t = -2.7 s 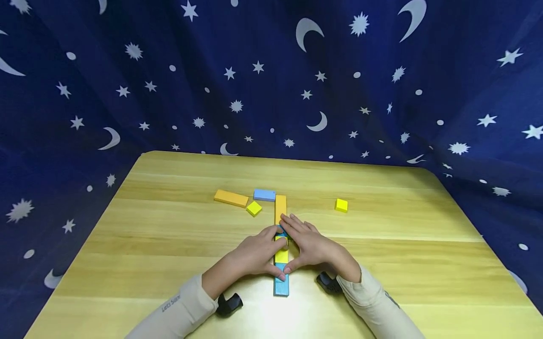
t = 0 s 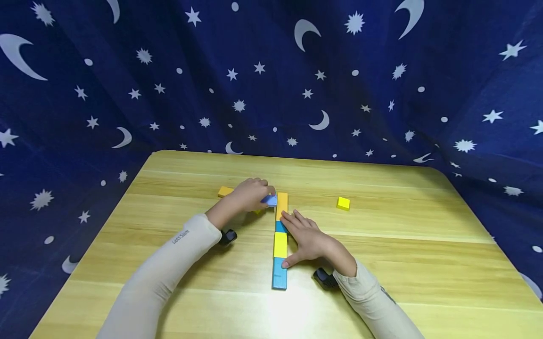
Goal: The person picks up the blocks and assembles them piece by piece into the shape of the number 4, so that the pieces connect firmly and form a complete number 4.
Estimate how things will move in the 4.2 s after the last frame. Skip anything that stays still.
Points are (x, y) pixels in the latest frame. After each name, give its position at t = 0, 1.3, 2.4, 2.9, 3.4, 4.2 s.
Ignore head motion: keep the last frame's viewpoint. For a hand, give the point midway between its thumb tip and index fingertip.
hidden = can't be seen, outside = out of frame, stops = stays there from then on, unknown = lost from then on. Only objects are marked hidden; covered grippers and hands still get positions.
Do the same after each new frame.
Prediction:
light periwinkle-blue rectangular block: (268, 201) (267, 232) (268, 229) (268, 228) (263, 227) (263, 227)
left hand: (277, 202) (274, 235) (276, 231) (277, 228) (270, 214) (254, 215)

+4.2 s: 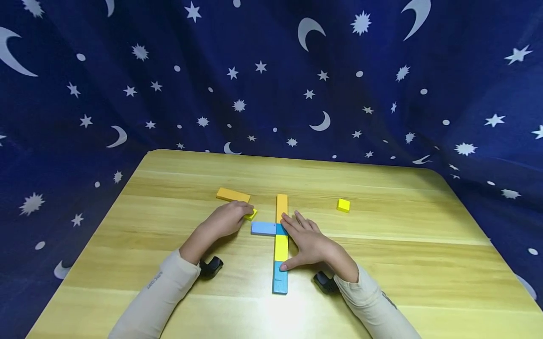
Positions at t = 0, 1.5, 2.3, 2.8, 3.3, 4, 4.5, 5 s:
small yellow square block: (251, 213) (245, 225) stops
long orange block: (233, 196) (233, 196) (234, 196) (238, 198) (240, 199) (240, 200) (245, 199) (245, 199)
left hand: (255, 217) (250, 227) (229, 203) (234, 206) (236, 208) (242, 210) (252, 215) (253, 224)

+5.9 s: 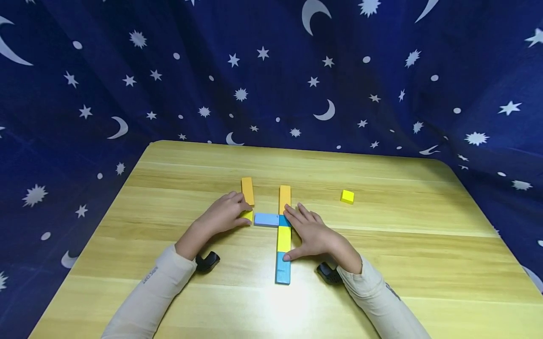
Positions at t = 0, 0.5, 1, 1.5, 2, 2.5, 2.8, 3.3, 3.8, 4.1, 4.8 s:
left hand: (256, 219) (257, 213) (253, 206) (253, 209) stops

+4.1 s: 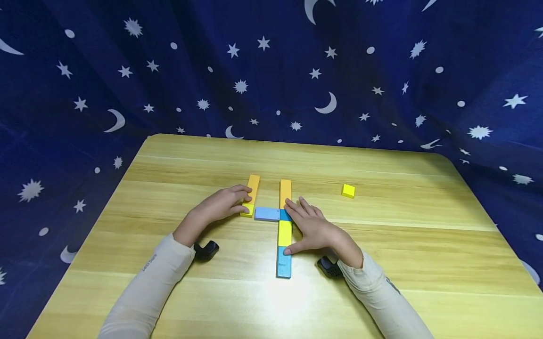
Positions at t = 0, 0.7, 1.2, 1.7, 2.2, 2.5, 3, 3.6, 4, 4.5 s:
small yellow square block: (348, 190) (348, 190) (349, 190) (334, 182) (292, 165) (277, 164) (258, 171) (254, 172) stops
right hand: (289, 229) (299, 207) (353, 185) (340, 184) (301, 168) (286, 167) (267, 169) (263, 171) stops

